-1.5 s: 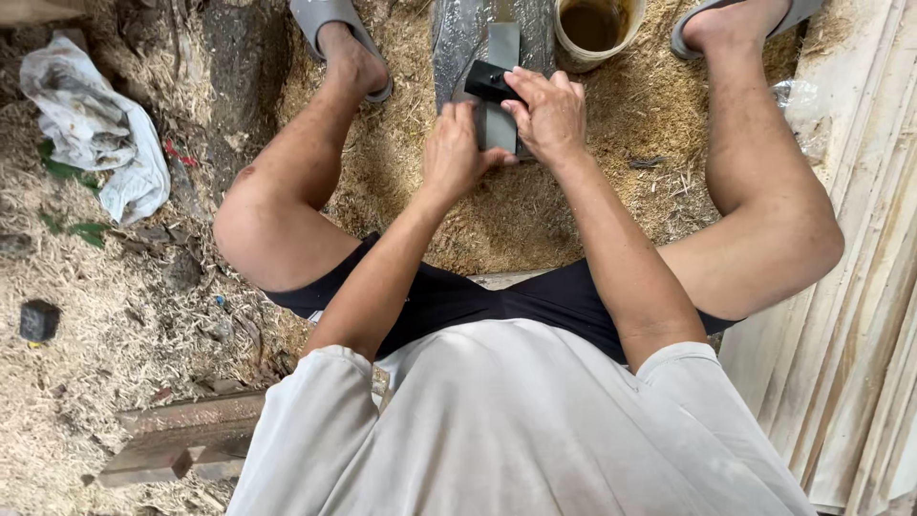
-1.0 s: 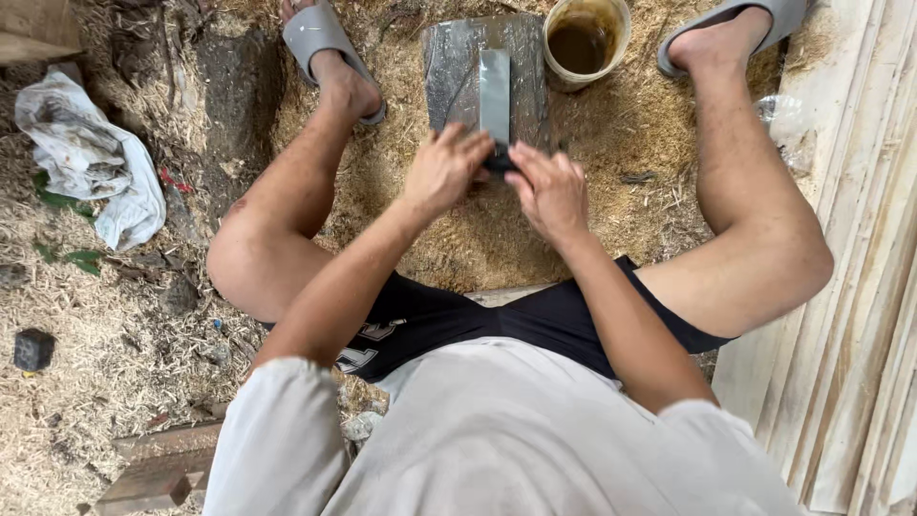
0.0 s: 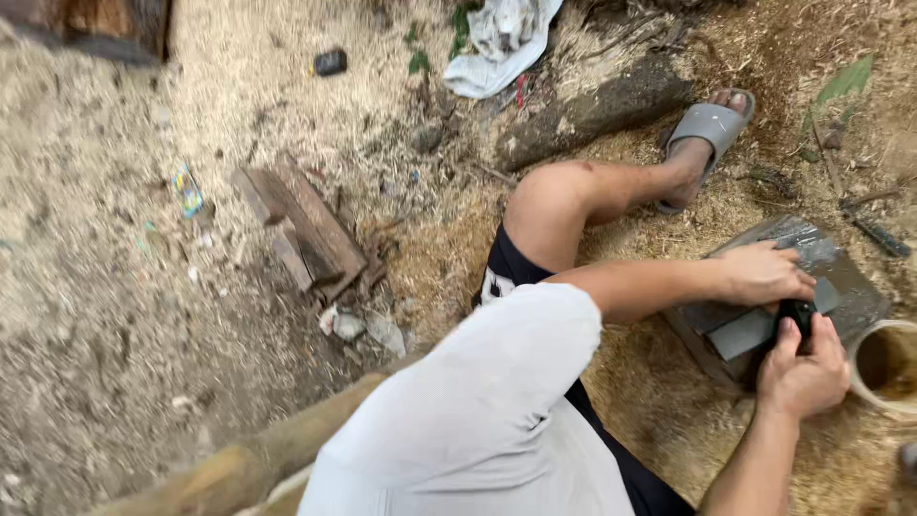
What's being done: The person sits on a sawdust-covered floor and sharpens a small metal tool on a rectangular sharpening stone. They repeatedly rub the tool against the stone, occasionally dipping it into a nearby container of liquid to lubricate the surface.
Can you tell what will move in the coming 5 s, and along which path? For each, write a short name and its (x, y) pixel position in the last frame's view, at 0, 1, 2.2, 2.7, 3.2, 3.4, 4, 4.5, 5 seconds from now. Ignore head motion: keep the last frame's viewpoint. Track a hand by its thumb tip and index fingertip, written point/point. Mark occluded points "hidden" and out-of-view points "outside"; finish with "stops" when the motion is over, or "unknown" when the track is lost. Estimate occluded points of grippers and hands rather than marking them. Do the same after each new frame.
small black metal blade: (795, 314) (764, 327) (795, 311) (775, 318) (744, 339) (771, 323) (804, 310) (784, 314) (795, 308)
left hand: (772, 331)/(815, 315) (762, 323)/(783, 318) (773, 316)/(793, 312) (772, 318)/(782, 316) (755, 332)/(770, 329) (759, 330)/(771, 324) (800, 319)/(844, 300) (776, 326)/(809, 311) (780, 322)/(800, 308)
right hand: (774, 344)/(798, 336) (755, 335)/(780, 333) (772, 329)/(796, 323) (767, 333)/(788, 327) (748, 339)/(770, 337) (764, 335)/(780, 333) (797, 298)/(830, 291) (781, 315)/(810, 304) (776, 312)/(797, 307)

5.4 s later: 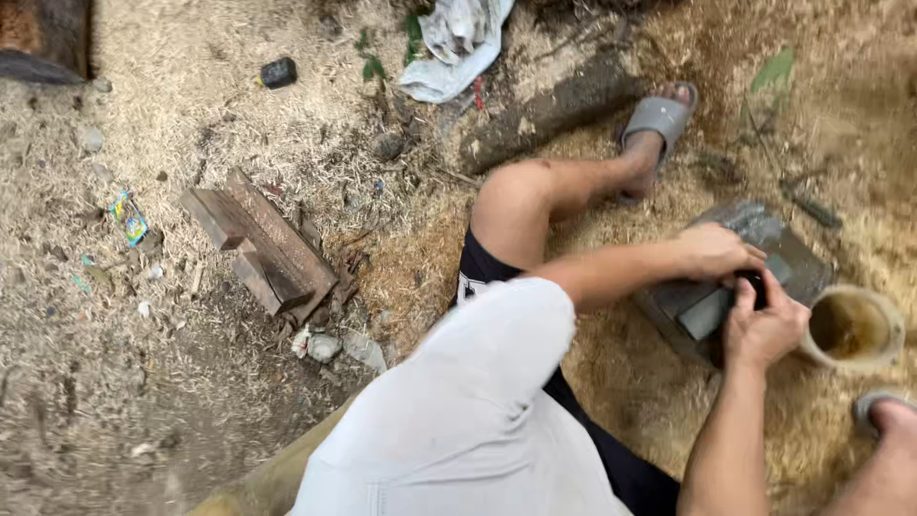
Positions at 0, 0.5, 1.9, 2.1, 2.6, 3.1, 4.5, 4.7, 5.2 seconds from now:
small black metal blade: (751, 282) (751, 281) (721, 313) (737, 304) (761, 288) (765, 291) (722, 301) (709, 318) (729, 294)
left hand: (741, 300)/(776, 280) (736, 276)/(741, 271) (724, 315)/(741, 302) (721, 305)/(734, 297) (748, 300)/(755, 288) (748, 299)/(759, 289) (710, 301)/(734, 295) (700, 303)/(722, 299) (721, 294)/(745, 287)
right hand: (736, 291)/(752, 281) (730, 282)/(755, 269) (717, 302)/(740, 294) (729, 299)/(747, 292) (740, 296)/(760, 292) (744, 292)/(764, 287) (712, 312)/(736, 303) (703, 312)/(732, 303) (719, 299)/(743, 293)

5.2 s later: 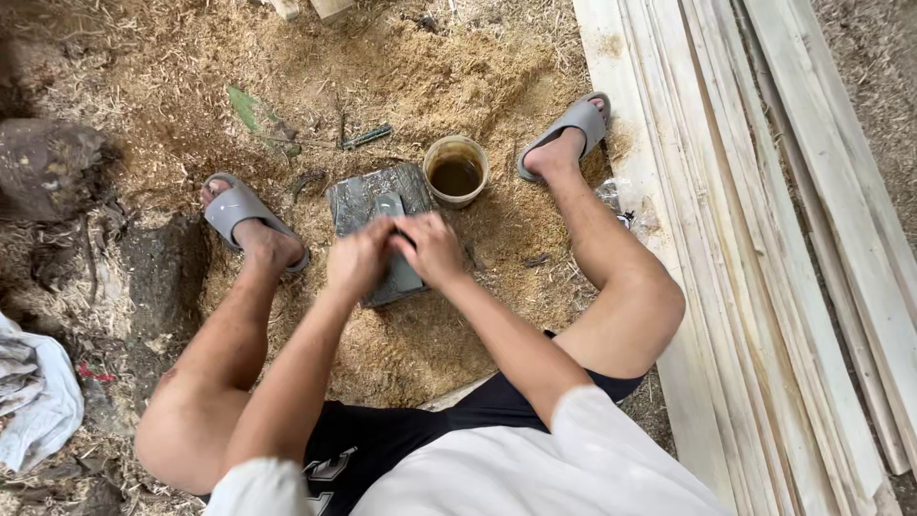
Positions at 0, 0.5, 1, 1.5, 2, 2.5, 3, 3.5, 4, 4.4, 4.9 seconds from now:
small black metal blade: (393, 235) (385, 207) (386, 217) (391, 246) (404, 268) (397, 263) (394, 237) (397, 227) (402, 248) (399, 263) (389, 245)
left hand: (391, 240)/(392, 221) (387, 234)/(387, 215) (381, 238)/(384, 226) (382, 245)/(383, 226) (386, 250)/(390, 226) (395, 253)/(395, 230) (387, 251)/(387, 228) (391, 242)/(381, 212) (390, 249)/(393, 225) (407, 252)/(388, 224) (401, 238)/(380, 217)
right hand: (394, 244)/(396, 225) (390, 237)/(392, 217) (390, 240)/(391, 222) (392, 252)/(393, 232) (392, 255)/(392, 234) (386, 253)/(384, 229) (399, 253)/(396, 231) (414, 288)/(412, 257) (411, 251)/(408, 230) (410, 256)/(405, 237) (407, 245)/(398, 230)

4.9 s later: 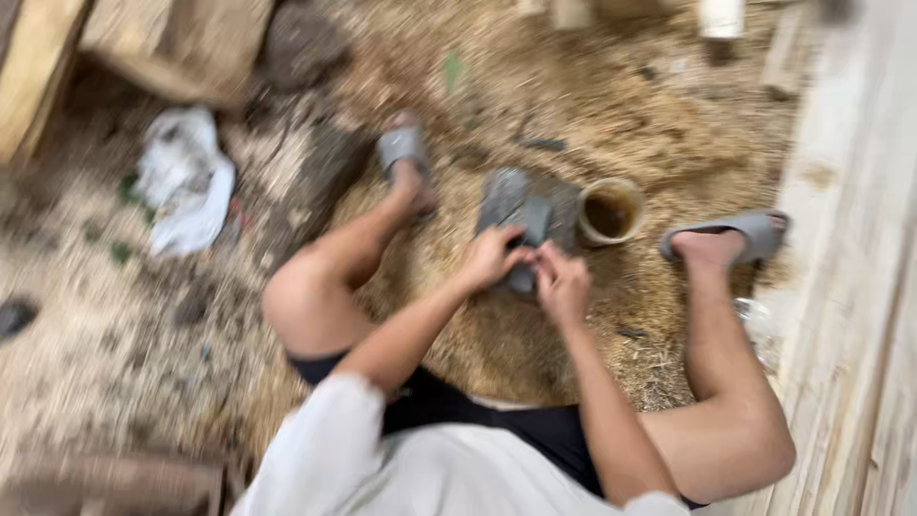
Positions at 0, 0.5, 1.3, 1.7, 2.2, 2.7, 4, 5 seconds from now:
small black metal blade: (521, 248) (530, 218) (516, 246) (513, 256) (522, 227) (524, 216) (517, 225) (521, 232)
right hand: (539, 257)/(539, 241) (539, 249)/(545, 233) (526, 259)/(529, 242) (524, 263)/(526, 253) (528, 248)/(532, 237) (527, 244)/(534, 231) (499, 283)/(522, 256) (530, 249)/(531, 231)

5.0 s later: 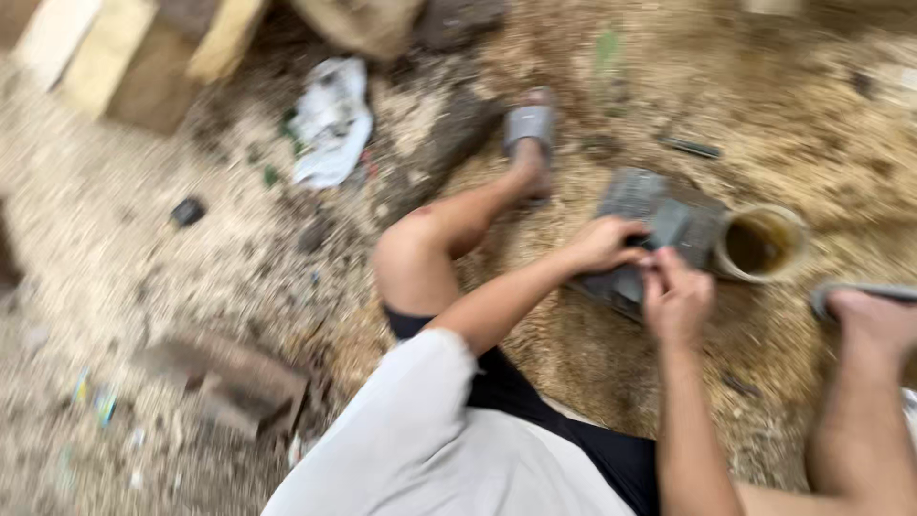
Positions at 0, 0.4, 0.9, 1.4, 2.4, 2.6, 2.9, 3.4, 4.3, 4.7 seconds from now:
small black metal blade: (643, 245) (628, 259) (640, 232) (651, 222) (626, 240) (623, 251) (614, 267) (612, 277) (614, 281) (613, 286)
left hand: (661, 265)/(660, 227) (651, 272)/(657, 241) (653, 256)/(654, 223) (650, 246)/(649, 216) (635, 262)/(637, 231) (627, 268)/(629, 238) (625, 275)/(628, 246) (619, 276)/(619, 247) (629, 288)/(631, 258) (631, 290)/(637, 254)
right hand: (649, 267)/(657, 247) (639, 275)/(648, 262) (648, 255)/(657, 246) (648, 254)/(662, 238) (630, 267)/(639, 252) (625, 272)/(643, 254) (622, 279)/(641, 262) (618, 282)/(633, 263) (627, 288)/(639, 270) (624, 289)/(637, 271)

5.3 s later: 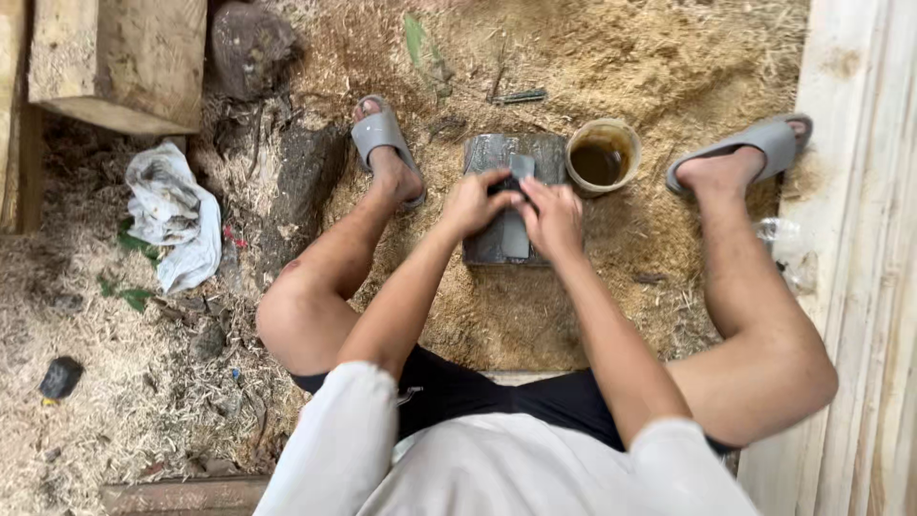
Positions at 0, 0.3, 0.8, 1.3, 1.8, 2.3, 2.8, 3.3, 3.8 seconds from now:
small black metal blade: (507, 185) (506, 244) (504, 222) (503, 199) (506, 177) (504, 180) (495, 205) (498, 232) (502, 214)
left hand: (522, 205)/(507, 175) (521, 237)/(513, 209) (519, 230)/(510, 204) (516, 217)/(504, 190) (514, 212)/(502, 184) (520, 204)/(506, 173) (519, 213)/(504, 180) (515, 226)/(494, 194) (517, 228)/(501, 200)
right hand: (513, 210)/(518, 186) (513, 239)/(518, 213) (513, 235)/(516, 210) (516, 223)/(518, 195) (517, 216)/(519, 189) (514, 212)/(516, 186) (507, 217)/(508, 190) (509, 233)/(510, 206) (514, 237)/(516, 215)

